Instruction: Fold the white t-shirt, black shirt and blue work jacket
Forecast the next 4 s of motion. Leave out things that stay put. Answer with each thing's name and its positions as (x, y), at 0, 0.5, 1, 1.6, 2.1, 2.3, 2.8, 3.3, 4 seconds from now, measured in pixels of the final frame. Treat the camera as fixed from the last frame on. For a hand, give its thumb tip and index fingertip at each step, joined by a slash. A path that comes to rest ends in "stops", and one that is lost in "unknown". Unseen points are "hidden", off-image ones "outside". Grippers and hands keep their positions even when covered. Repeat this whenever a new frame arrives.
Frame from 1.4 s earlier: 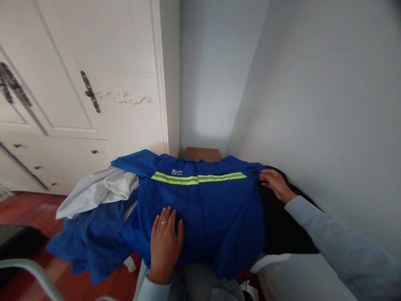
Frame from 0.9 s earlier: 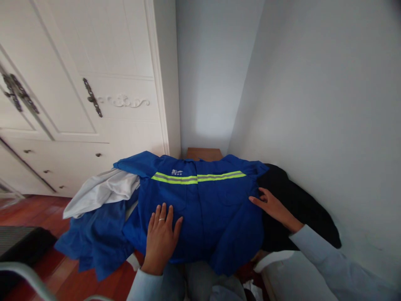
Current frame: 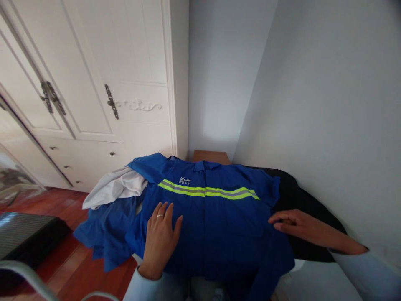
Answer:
left hand: (179, 215)/(173, 204) (193, 211)/(189, 200) (193, 212)/(189, 201) (193, 213)/(189, 202) (193, 213)/(189, 202) (193, 213)/(189, 201) (193, 214)/(189, 202) (193, 220)/(190, 207) (197, 209)/(191, 198)
right hand: (273, 225)/(267, 225) (218, 169)/(211, 162) (218, 167)/(211, 161) (223, 171)/(218, 170) (212, 171)/(214, 166) (211, 173)/(215, 167) unknown

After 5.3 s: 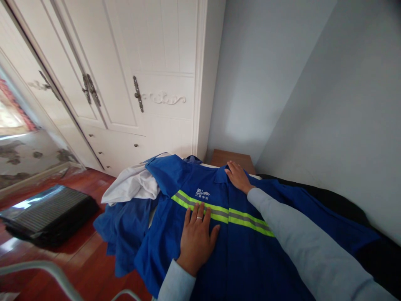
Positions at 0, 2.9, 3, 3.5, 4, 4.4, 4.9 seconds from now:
blue work jacket with reflective stripe: (227, 242) (236, 250) (247, 261) (235, 255) (233, 257) (232, 256) (232, 252)
left hand: (216, 225)/(210, 208) (252, 220)/(245, 205) (252, 221)/(245, 206) (242, 221)/(246, 208) (242, 201)/(246, 208) (240, 206)/(241, 206) (238, 206)/(239, 202)
right hand: (225, 170)/(226, 163) (381, 212)/(380, 214) (366, 206)/(359, 198) outside/(314, 262) (335, 296)/(373, 291) outside outside

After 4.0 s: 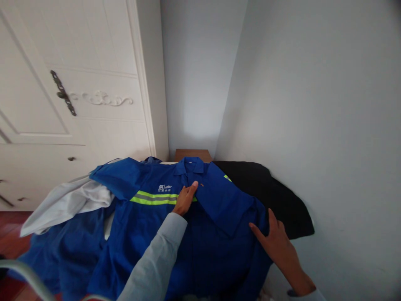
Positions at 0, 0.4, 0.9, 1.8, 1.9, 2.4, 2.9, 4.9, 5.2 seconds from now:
blue work jacket with reflective stripe: (192, 227) (193, 228) (194, 227) (191, 225) (191, 224) (192, 222) (193, 219) (191, 222) (191, 222)
left hand: (195, 184)/(201, 189) (196, 190)/(198, 189) (195, 190)/(196, 187) (195, 191)/(196, 185) (195, 191)/(196, 186) (196, 194)/(199, 187) (204, 195)/(201, 188) (100, 171)/(100, 174) unknown
right hand: (253, 222)/(270, 211) (288, 234)/(279, 219) (264, 257)/(258, 253) (213, 178)/(204, 165) (211, 180)/(201, 169) (224, 164)/(219, 165) (216, 176)/(217, 168) (221, 194)/(219, 184) (221, 194)/(219, 184)

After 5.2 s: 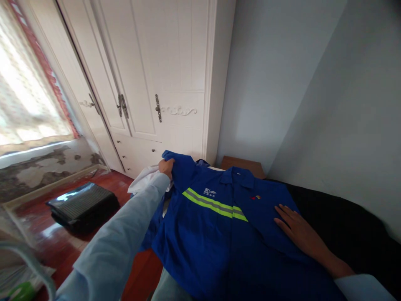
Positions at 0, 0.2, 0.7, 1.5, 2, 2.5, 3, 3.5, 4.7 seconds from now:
blue work jacket with reflective stripe: (232, 237) (233, 237) (237, 241) (225, 235) (225, 233) (231, 237) (231, 235) (231, 235) (242, 242)
right hand: (274, 221)/(273, 208) (275, 221)/(273, 208) (276, 220)/(276, 209) (215, 171)/(209, 171) (212, 164)/(209, 162) (201, 179)/(201, 174) (197, 193)/(193, 183) (200, 186)/(199, 176) (200, 236)/(201, 215)

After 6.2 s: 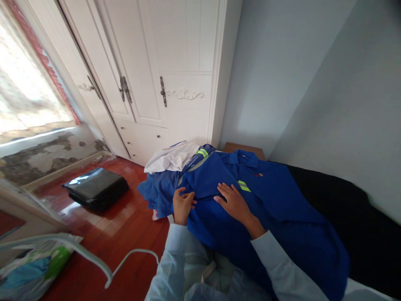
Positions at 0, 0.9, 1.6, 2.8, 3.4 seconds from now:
blue work jacket with reflective stripe: (247, 216) (246, 215) (241, 216) (234, 210) (233, 211)
left hand: (194, 191)/(186, 188) (186, 221)/(186, 227) (175, 226)/(168, 225) (235, 185)/(226, 175) (235, 186)/(226, 175)
right hand: (215, 197)/(216, 187) (216, 197)/(216, 187) (226, 197)/(221, 191) (248, 193)/(248, 184) (265, 210)/(253, 201)

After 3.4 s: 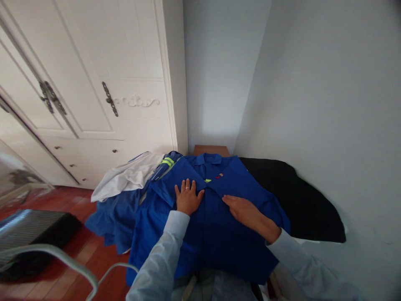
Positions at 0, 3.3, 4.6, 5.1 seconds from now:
blue work jacket with reflective stripe: (206, 216) (211, 223) hidden (212, 213)
left hand: (203, 190)/(194, 181) (186, 285)/(190, 280) unknown
right hand: (231, 206)/(221, 201) (289, 233)/(275, 228) unknown

